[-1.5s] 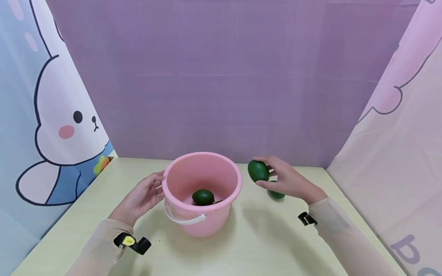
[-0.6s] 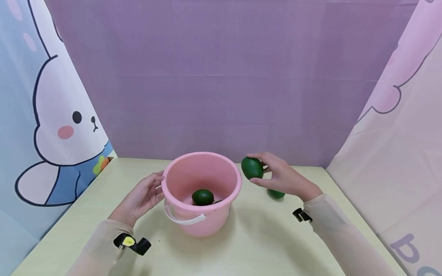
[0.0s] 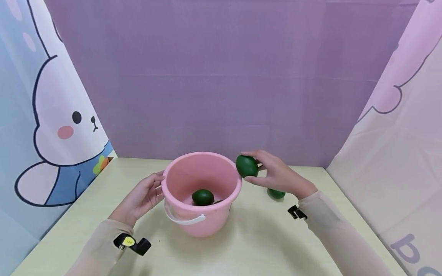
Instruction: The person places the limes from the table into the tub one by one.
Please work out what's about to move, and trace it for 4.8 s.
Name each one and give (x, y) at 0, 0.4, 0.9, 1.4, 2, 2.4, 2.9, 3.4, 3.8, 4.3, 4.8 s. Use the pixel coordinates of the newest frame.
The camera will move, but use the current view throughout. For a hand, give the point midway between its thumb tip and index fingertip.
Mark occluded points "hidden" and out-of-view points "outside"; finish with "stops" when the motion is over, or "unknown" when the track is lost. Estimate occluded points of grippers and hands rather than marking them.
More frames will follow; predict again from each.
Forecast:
green lime: (247, 166) (243, 165) (238, 163) (231, 165) (227, 167) (225, 168) (216, 188) stops
right hand: (242, 168) (239, 167) (233, 166) (226, 168) (222, 170) (220, 171) (220, 171) (224, 172) (227, 172) (237, 171) (246, 171)

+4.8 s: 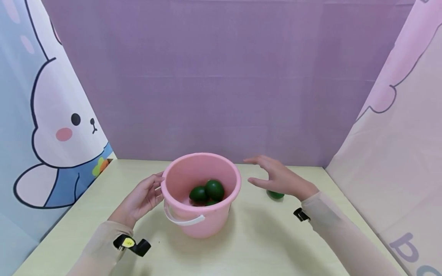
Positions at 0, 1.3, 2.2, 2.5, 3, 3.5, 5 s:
right hand: (245, 172) (262, 178) (269, 185) (269, 185) (269, 188) (270, 189) (273, 188)

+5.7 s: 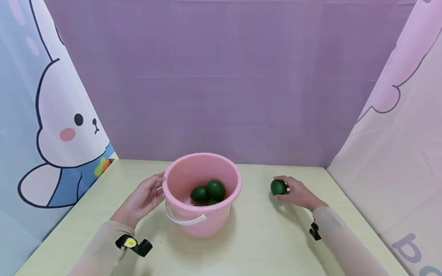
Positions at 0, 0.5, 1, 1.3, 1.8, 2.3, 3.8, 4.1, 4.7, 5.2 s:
green lime: (279, 188) (278, 187) (275, 185) (273, 184) (272, 183) (268, 182) (262, 177) (261, 176) (259, 175) (255, 173)
right hand: (274, 188) (273, 187) (271, 186) (269, 185) (267, 184) (263, 183) (258, 179) (257, 178) (255, 176) (252, 175)

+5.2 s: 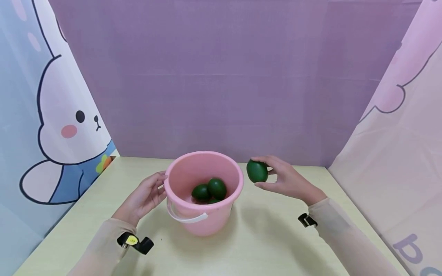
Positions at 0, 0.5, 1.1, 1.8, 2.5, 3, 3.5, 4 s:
green lime: (257, 171) (252, 170) (250, 168) (242, 169) (236, 170) (231, 170) (226, 173) (219, 188)
right hand: (253, 173) (249, 172) (246, 171) (239, 172) (232, 173) (226, 174) (221, 178) (217, 178)

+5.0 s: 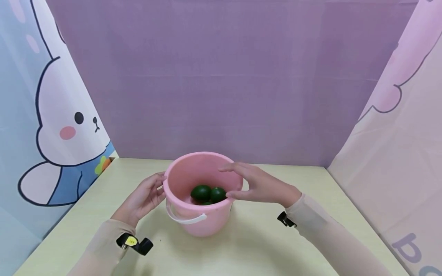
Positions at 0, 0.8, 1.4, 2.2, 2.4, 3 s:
right hand: (222, 184) (232, 185) (245, 185) (255, 189) (257, 190) (263, 196)

